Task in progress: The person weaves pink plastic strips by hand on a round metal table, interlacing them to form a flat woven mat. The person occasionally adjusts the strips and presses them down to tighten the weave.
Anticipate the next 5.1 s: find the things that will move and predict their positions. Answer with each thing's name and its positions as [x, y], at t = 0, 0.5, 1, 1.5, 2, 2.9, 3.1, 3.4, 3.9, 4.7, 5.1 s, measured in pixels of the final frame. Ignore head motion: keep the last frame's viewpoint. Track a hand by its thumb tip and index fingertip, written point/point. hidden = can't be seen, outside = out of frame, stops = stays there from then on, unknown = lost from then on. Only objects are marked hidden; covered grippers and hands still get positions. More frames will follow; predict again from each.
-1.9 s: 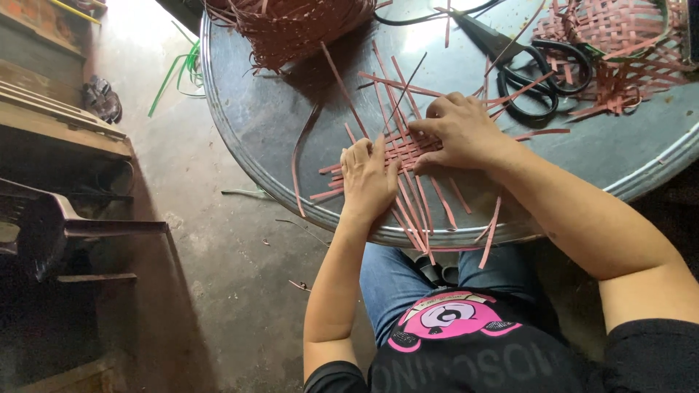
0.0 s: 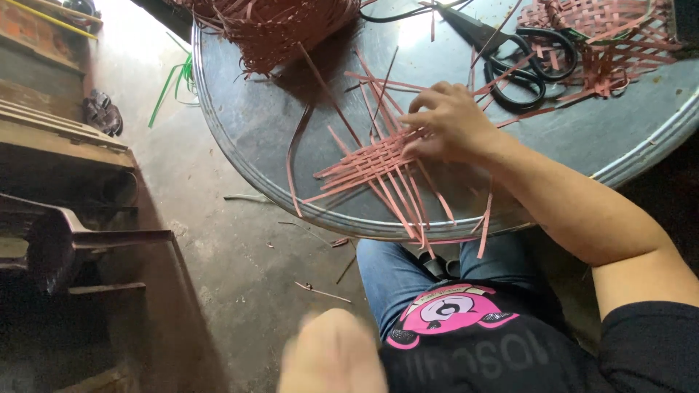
pink woven strip mat: [382, 157] [387, 159] [388, 157] [388, 160] [372, 157] [363, 158] [363, 158] [364, 159] [365, 158] [370, 156] [388, 148]
right hand: [407, 150]/[402, 124] [413, 123]/[417, 102] [417, 135]/[416, 110] [414, 175]/[404, 138] [386, 162]/[380, 141] [376, 175]/[364, 147] [375, 175]/[364, 147] [375, 174]/[363, 148] [376, 175]/[363, 149] [387, 182]/[369, 144] [416, 99]/[421, 92]

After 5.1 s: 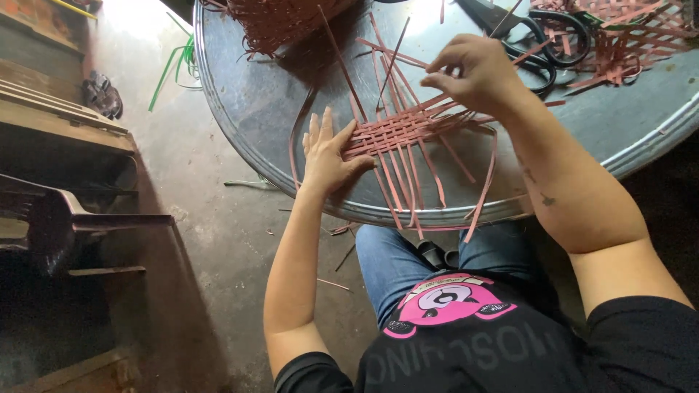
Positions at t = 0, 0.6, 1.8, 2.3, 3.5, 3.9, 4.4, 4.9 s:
pink woven strip mat: [391, 133] [396, 132] [402, 136] [403, 133] [405, 131] [407, 133] [404, 133] [398, 134]
left hand: [375, 159]/[357, 121] [399, 150]/[392, 129] [416, 146]/[430, 103] [421, 131]/[426, 97] [435, 129]/[423, 101] [435, 129]/[423, 101] [431, 131]/[422, 98] [422, 124]/[424, 101]
right hand: [421, 81]/[427, 75] [424, 130]/[417, 112] [441, 152]/[451, 145] [440, 154]/[442, 149] [441, 155]/[441, 154] [441, 152]/[440, 151] [543, 3]/outside [514, 27]/[505, 3]

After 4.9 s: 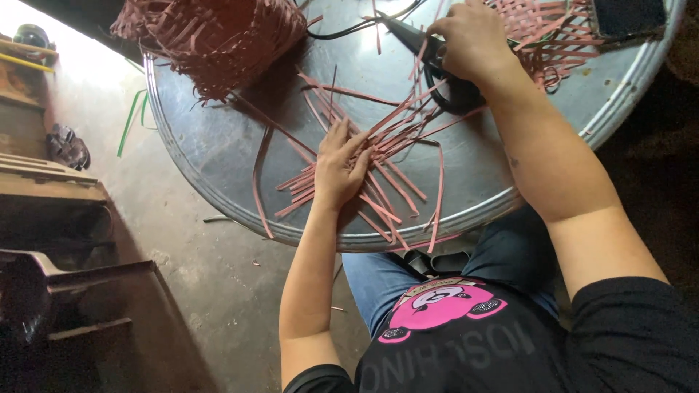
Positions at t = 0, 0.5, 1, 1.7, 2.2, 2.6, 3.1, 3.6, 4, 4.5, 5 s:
loose pink plastic strip: [426, 39] [419, 50] [502, 54] [380, 109] [408, 100] [417, 129] [409, 127] [418, 136] [437, 136] [437, 161] [463, 127]
left hand: [370, 152]/[368, 130] [374, 159]/[377, 148] [367, 155]/[367, 150] [325, 142]/[335, 131] [377, 160]/[377, 152] [382, 160]/[383, 149] [391, 151]/[391, 145] [403, 150]/[403, 142] [408, 143]/[406, 138] [410, 148]/[415, 133] [413, 152]/[414, 140]
right hand: [441, 52]/[430, 31] [431, 57]/[416, 50] [503, 47]/[480, 59] [378, 119]/[367, 111] [391, 86]/[383, 82] [380, 122]/[376, 115] [395, 135]/[398, 115] [409, 136]/[408, 133] [421, 127]/[424, 132] [427, 151]/[436, 154] [444, 121]/[448, 122]

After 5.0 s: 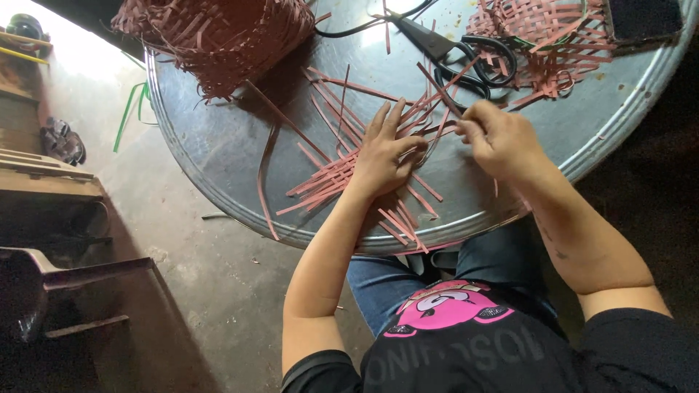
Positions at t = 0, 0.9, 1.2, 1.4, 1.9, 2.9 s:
loose pink plastic strip: [476, 129] [484, 104] [487, 113] [492, 117] [460, 141] [466, 128]
left hand: [424, 155]/[426, 142] [419, 157]/[423, 136] [405, 147]/[411, 123] [385, 138]/[391, 116] [391, 149]/[407, 147] [355, 194]/[359, 175]
right hand: [458, 123]/[462, 125] [466, 95]/[468, 105] [485, 107]/[484, 109] [454, 122]/[458, 117] [433, 151]/[435, 141] [422, 145]/[423, 134]

